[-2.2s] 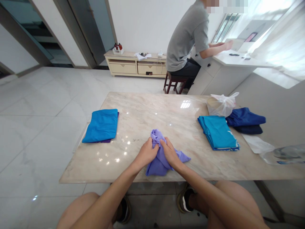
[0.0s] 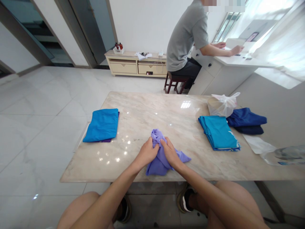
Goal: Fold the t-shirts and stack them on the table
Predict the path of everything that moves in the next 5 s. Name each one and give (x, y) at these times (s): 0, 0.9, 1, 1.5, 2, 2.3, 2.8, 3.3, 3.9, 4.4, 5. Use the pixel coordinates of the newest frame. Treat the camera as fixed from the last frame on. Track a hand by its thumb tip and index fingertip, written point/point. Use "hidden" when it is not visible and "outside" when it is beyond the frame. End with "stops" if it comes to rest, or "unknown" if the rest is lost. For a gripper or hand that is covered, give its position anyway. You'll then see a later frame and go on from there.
lavender t-shirt: (161, 155) (159, 143) (159, 134) (160, 133) (158, 134) (157, 141) (159, 157) (171, 152) (154, 147) (162, 150) (168, 153)
left hand: (157, 144)/(157, 141) (152, 131)/(151, 134) (146, 124)/(145, 128) (133, 116)/(134, 121) (117, 115)/(116, 117) (150, 132)/(148, 132) (146, 134)/(146, 137) (152, 145)/(148, 145) (136, 122)/(136, 123) (157, 128)/(156, 128) (161, 144)/(154, 140)
right hand: (161, 139)/(159, 141) (162, 130)/(161, 131) (169, 126)/(169, 124) (188, 126)/(186, 124) (200, 123)/(200, 122) (172, 135)/(172, 127) (170, 143)/(168, 144) (178, 131)/(173, 131) (169, 148)/(174, 151) (166, 145)/(164, 137) (180, 126)/(174, 128)

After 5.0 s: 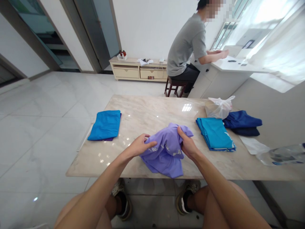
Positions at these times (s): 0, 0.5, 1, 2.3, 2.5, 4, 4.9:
lavender t-shirt: (165, 150) (164, 146) (164, 158) (158, 155) (158, 155) (152, 144) (151, 145)
left hand: (158, 142)/(152, 139) (143, 129)/(145, 126) (159, 137)/(160, 138) (159, 137)/(155, 143) (157, 135)/(153, 144) (117, 119)/(117, 120) (115, 121)/(116, 122)
right hand: (176, 125)/(172, 128) (182, 127)/(178, 127) (161, 140)/(159, 139) unknown

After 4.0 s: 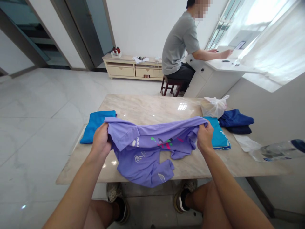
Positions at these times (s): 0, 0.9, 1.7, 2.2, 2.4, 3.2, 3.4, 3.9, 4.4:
lavender t-shirt: (150, 146) (148, 147) (153, 136) (157, 125) (156, 124) (158, 128) (158, 130) (161, 145) (161, 147)
left hand: (112, 120)/(112, 121) (110, 123)/(111, 124) (100, 102)/(102, 109) (107, 115)/(107, 122) (122, 128)/(124, 129) (150, 164)/(151, 166) (146, 169)/(148, 170) (142, 148)/(143, 141) (142, 148)/(141, 140)
right hand: (199, 119)/(199, 123) (194, 121)/(193, 123) (202, 101)/(200, 104) (201, 123)/(198, 119) (192, 134)/(186, 128) (164, 143)/(163, 135) (167, 146)/(168, 137) (165, 142)/(162, 137) (168, 148)/(173, 148)

